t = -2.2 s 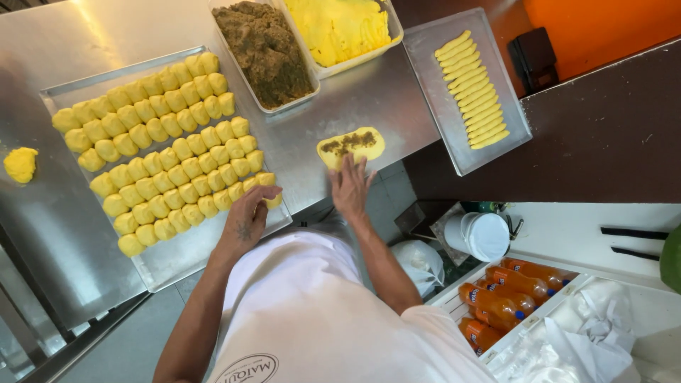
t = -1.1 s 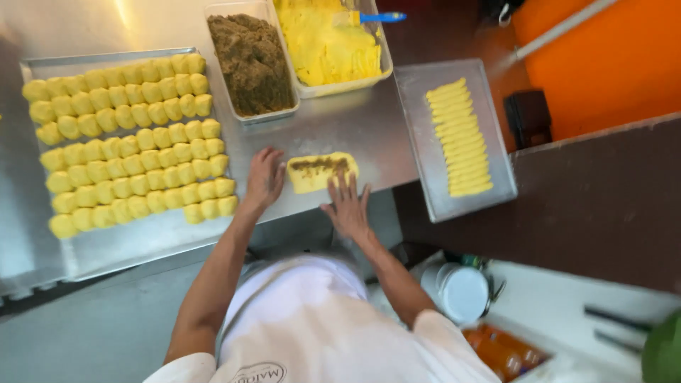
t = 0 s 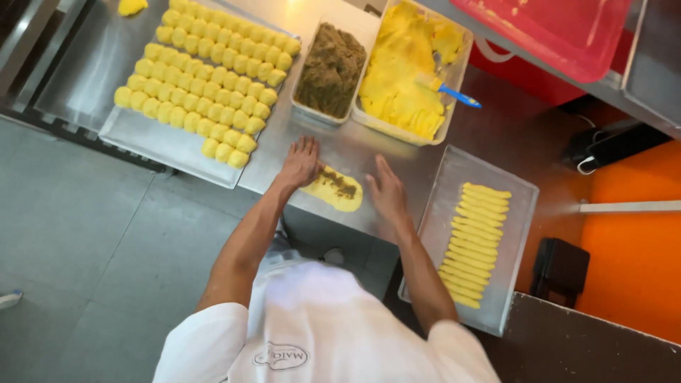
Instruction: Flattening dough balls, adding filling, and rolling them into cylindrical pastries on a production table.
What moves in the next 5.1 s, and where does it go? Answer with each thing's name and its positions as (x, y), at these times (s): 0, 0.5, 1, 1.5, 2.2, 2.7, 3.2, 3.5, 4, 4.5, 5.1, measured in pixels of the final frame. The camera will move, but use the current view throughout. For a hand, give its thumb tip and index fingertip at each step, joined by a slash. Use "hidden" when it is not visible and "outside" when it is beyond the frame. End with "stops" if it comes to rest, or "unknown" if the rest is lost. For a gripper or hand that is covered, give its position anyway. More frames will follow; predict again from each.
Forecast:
yellow dough piece: (332, 186) (338, 193) (340, 202) (333, 202) (336, 211) (426, 268) (463, 294) stops
yellow dough piece: (210, 148) (210, 148) (210, 148) (210, 148) (210, 148) (210, 148) (210, 148) (210, 148) (210, 148) (203, 149) (320, 192)
left hand: (322, 167)/(316, 144) (330, 183)/(319, 161) (330, 215)/(317, 189) (324, 220)/(319, 192) (314, 235)/(319, 209) (414, 273)/(419, 266) (453, 295)/(452, 287) (446, 290)/(450, 283) (273, 170)/(274, 156) (209, 145)/(197, 145) (319, 194)/(322, 181)
right hand: (368, 180)/(376, 160) (409, 226)/(412, 212) (386, 221)/(385, 209) (336, 210)/(330, 189) (358, 224)/(351, 209) (441, 284)/(447, 270) (485, 307)/(490, 299) (489, 309)/(498, 296) (399, 147)/(405, 125) (386, 138)/(390, 132) (436, 125)/(414, 125)

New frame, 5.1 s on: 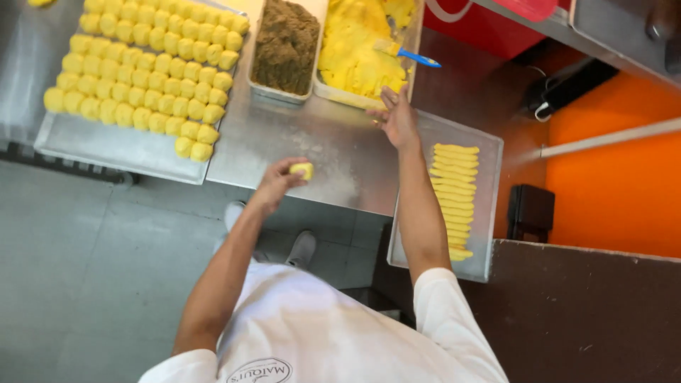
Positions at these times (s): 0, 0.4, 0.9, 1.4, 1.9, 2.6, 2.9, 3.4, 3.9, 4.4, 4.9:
yellow dough piece: (302, 170) (305, 160) (313, 161) (320, 169) (322, 168) (328, 169) (321, 167) (311, 173) (303, 169) stops
left hand: (302, 172)/(302, 158) (307, 162)/(309, 149) (312, 160)/(315, 158) (312, 161)/(313, 156) (324, 168)/(328, 158) (319, 168)/(324, 159) (319, 172)/(320, 163) (282, 164)/(286, 158) (273, 164)/(267, 148) (220, 159)/(212, 131) (308, 161)/(310, 149)
right hand: (408, 85)/(386, 89) (397, 69)/(371, 85) (303, 181)/(308, 164) (318, 196)/(321, 176) (345, 193)/(352, 174) (305, 194)/(318, 177) (311, 190)/(318, 171) (272, 185)/(283, 162) (290, 191)/(297, 172) (262, 176)/(289, 160) (287, 187)/(307, 169)

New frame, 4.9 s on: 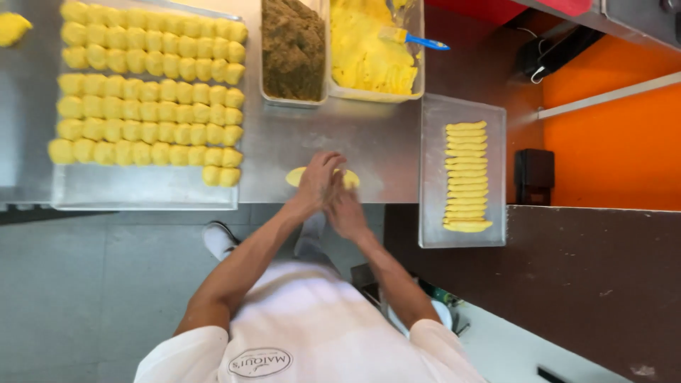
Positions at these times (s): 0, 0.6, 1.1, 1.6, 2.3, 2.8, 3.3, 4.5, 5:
yellow dough piece: (322, 178) (324, 178) (319, 170) (319, 170) (319, 163) (316, 156) (311, 161) (318, 169) (314, 164)
left hand: (342, 175)/(342, 162) (325, 162)/(317, 153) (309, 127)/(288, 104) (298, 125)/(273, 94) (256, 188)/(236, 169) (257, 209)/(244, 181) (272, 223)/(271, 199) (239, 158)/(258, 142) (290, 142)/(300, 123)
right hand: (321, 201)/(336, 178) (326, 164)/(340, 153) (320, 137)/(328, 116) (287, 98)/(278, 86) (316, 179)/(303, 159) (336, 190)/(322, 168) (339, 183)/(331, 166) (307, 179)/(327, 160) (321, 172)/(328, 147)

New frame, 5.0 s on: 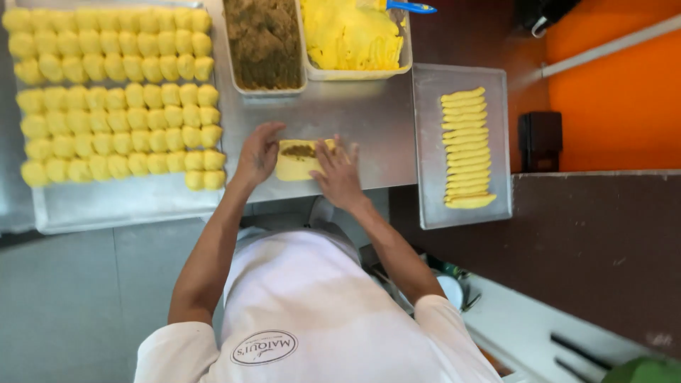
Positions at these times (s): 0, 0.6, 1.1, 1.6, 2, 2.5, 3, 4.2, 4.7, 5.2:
yellow dough piece: (306, 160) (311, 167) (312, 161) (320, 164) (325, 170) (326, 179) (330, 187) (469, 204) stops
yellow dough piece: (195, 180) (195, 180) (195, 180) (195, 180) (195, 180) (195, 180) (195, 180) (195, 180) (192, 180) (268, 184)
left hand: (274, 145)/(282, 125) (268, 173)/(273, 156) (300, 152)/(287, 131) (307, 166)/(293, 149) (335, 206)/(318, 186) (338, 233)/(330, 213) (326, 210)/(324, 193) (382, 189)/(383, 176) (200, 177)/(184, 179) (272, 191)/(250, 171)
right hand: (311, 173)/(315, 146) (311, 188)/(327, 159) (315, 195)/(325, 169) (380, 177)/(376, 169) (381, 170)/(376, 162) (359, 209)/(348, 194) (360, 189)/(352, 182) (443, 158)/(448, 137) (350, 78)/(350, 77) (375, 72)/(369, 69)

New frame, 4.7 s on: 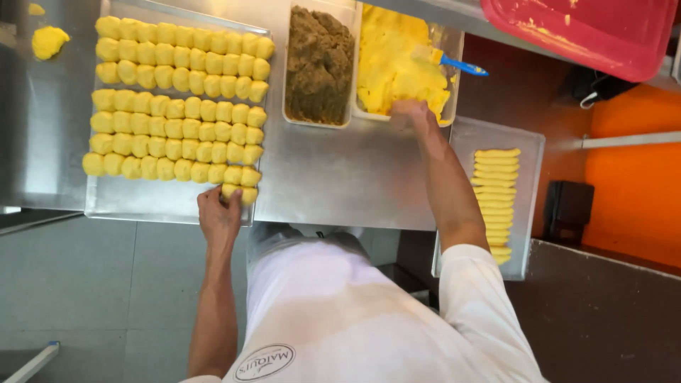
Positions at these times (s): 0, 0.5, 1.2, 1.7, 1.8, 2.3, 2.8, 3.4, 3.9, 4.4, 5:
yellow dough piece: (231, 193) (302, 218) (354, 195) (358, 200) (361, 199) (346, 199) (334, 199) (338, 196) (339, 201) (345, 194) (335, 189)
left hand: (241, 195)/(225, 193) (305, 227)/(289, 205) (350, 190)/(350, 187) (349, 191)/(348, 183) (354, 195)/(352, 182) (337, 202)/(339, 193) (302, 199)/(301, 187) (313, 195)/(310, 191) (317, 195)/(318, 181) (344, 201)/(342, 192) (333, 165)/(317, 153)
right hand: (395, 124)/(395, 122) (423, 132)/(418, 127) (350, 229)/(357, 208) (366, 242)/(372, 220) (359, 239)/(366, 217) (334, 226)/(350, 209) (299, 223)/(308, 202) (335, 221)/(350, 203) (304, 212)/(316, 192) (346, 212)/(358, 192) (342, 177)/(358, 162)

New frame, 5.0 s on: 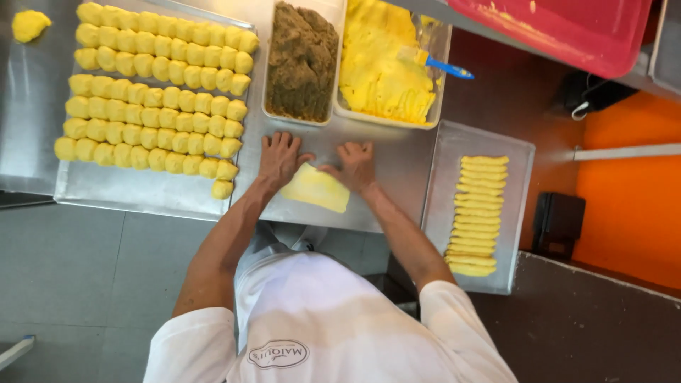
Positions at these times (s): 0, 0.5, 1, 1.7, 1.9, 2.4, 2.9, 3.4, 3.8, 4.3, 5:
yellow dough piece: (316, 188) (316, 188) (316, 188) (313, 187) (314, 186) (312, 193) (306, 180) (305, 176) (307, 184) (302, 189) (297, 189)
left hand: (311, 160)/(295, 147) (298, 147)/(281, 124) (293, 142)/(279, 119) (209, 281)/(202, 264) (196, 301)/(191, 286) (268, 209)/(279, 199) (264, 164)/(275, 159) (284, 187)/(291, 177) (240, 216)/(241, 202) (211, 206)/(220, 193) (211, 216)/(221, 203)
right hand: (318, 173)/(335, 157) (302, 132)/(298, 101) (312, 126)/(297, 105) (314, 215)/(306, 192) (339, 225)/(326, 201) (331, 207)/(328, 188) (315, 199)/(329, 184) (298, 131)/(298, 105) (299, 122)/(287, 109) (269, 187)/(288, 168) (272, 189)/(295, 171)

